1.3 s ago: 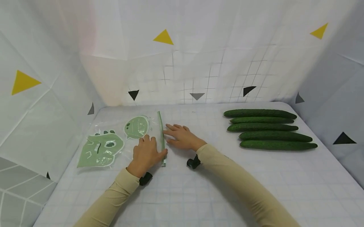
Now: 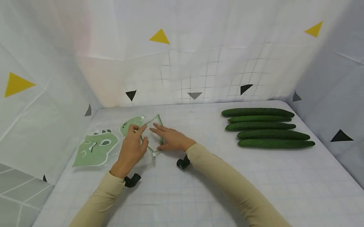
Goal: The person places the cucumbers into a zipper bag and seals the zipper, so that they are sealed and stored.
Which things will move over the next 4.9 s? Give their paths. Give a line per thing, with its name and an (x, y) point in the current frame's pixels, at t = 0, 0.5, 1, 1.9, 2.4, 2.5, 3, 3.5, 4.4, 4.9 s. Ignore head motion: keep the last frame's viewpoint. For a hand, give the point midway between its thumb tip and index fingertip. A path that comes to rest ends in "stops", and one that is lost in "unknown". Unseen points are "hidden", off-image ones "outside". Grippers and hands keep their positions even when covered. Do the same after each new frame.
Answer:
long green cucumber: (276, 144) (276, 144) (276, 144) (276, 144) (276, 144) (276, 144) (276, 144) (276, 143) (276, 145) (268, 139)
right hand: (157, 139) (159, 137) (164, 140) (220, 129) (260, 126) (264, 127) (282, 137) (293, 142) (297, 148) (288, 142)

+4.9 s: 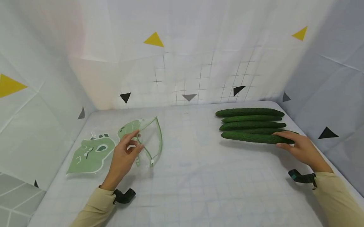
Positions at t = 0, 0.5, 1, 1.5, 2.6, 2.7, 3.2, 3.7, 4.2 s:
clear zipper bag with green dinosaur print: (115, 146) (115, 145) (115, 146) (115, 146) (117, 146) (117, 146) (121, 147) stops
long green cucumber: (259, 138) (240, 133) (225, 131) (212, 129) (182, 132) (179, 132) (166, 134) (155, 137) (159, 141)
left hand: (145, 138) (147, 138) (147, 139) (148, 139) (149, 140) (150, 141) (153, 143) stops
right hand: (279, 140) (259, 135) (244, 132) (232, 130) (202, 133) (199, 133) (188, 135) (176, 140) (184, 143)

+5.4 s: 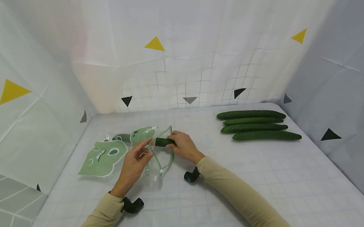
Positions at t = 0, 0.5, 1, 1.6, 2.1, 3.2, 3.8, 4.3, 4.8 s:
long green cucumber: (146, 140) (141, 139) (137, 139) stops
right hand: (170, 144) (165, 142) (162, 141) (171, 146) (172, 151) (242, 130) (272, 127) (285, 131) (285, 134)

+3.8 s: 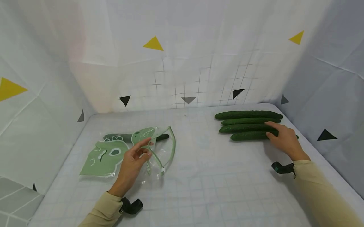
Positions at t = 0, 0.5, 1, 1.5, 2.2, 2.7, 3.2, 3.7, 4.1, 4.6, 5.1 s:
long green cucumber: (264, 135) (264, 135) (264, 135) (264, 136) (264, 135) (259, 133) (252, 131) (239, 130) (226, 130) (211, 132) (199, 136)
right hand: (270, 128) (282, 131) (283, 135) (283, 136) (285, 137) (282, 136) (273, 134) (261, 132) (249, 132) (234, 134) (222, 137)

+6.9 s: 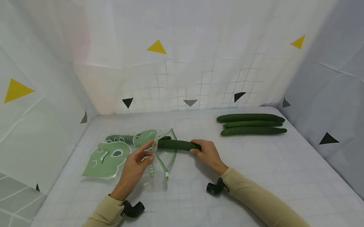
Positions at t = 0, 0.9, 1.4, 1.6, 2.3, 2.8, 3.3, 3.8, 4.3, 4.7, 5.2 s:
long green cucumber: (169, 144) (162, 145) (170, 146) (169, 146) (161, 146) (154, 145) (146, 145) (141, 143) stops
right hand: (193, 147) (186, 147) (196, 152) (194, 150) (184, 149) (176, 149) (170, 148) (168, 145) (180, 143) (206, 138) (240, 132)

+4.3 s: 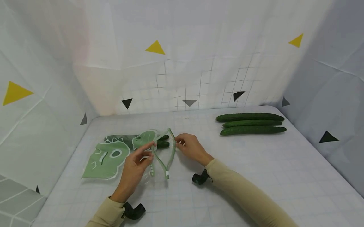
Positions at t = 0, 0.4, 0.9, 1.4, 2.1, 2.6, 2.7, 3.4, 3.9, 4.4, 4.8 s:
long green cucumber: (253, 130) (253, 130) (253, 130) (253, 130) (253, 130) (253, 130) (253, 131) (253, 132) (251, 130) (245, 128) (237, 128)
right hand: (179, 143) (206, 138) (240, 131) (264, 127) (273, 130) (273, 131) (273, 132) (274, 133) (273, 132) (268, 130) (260, 130)

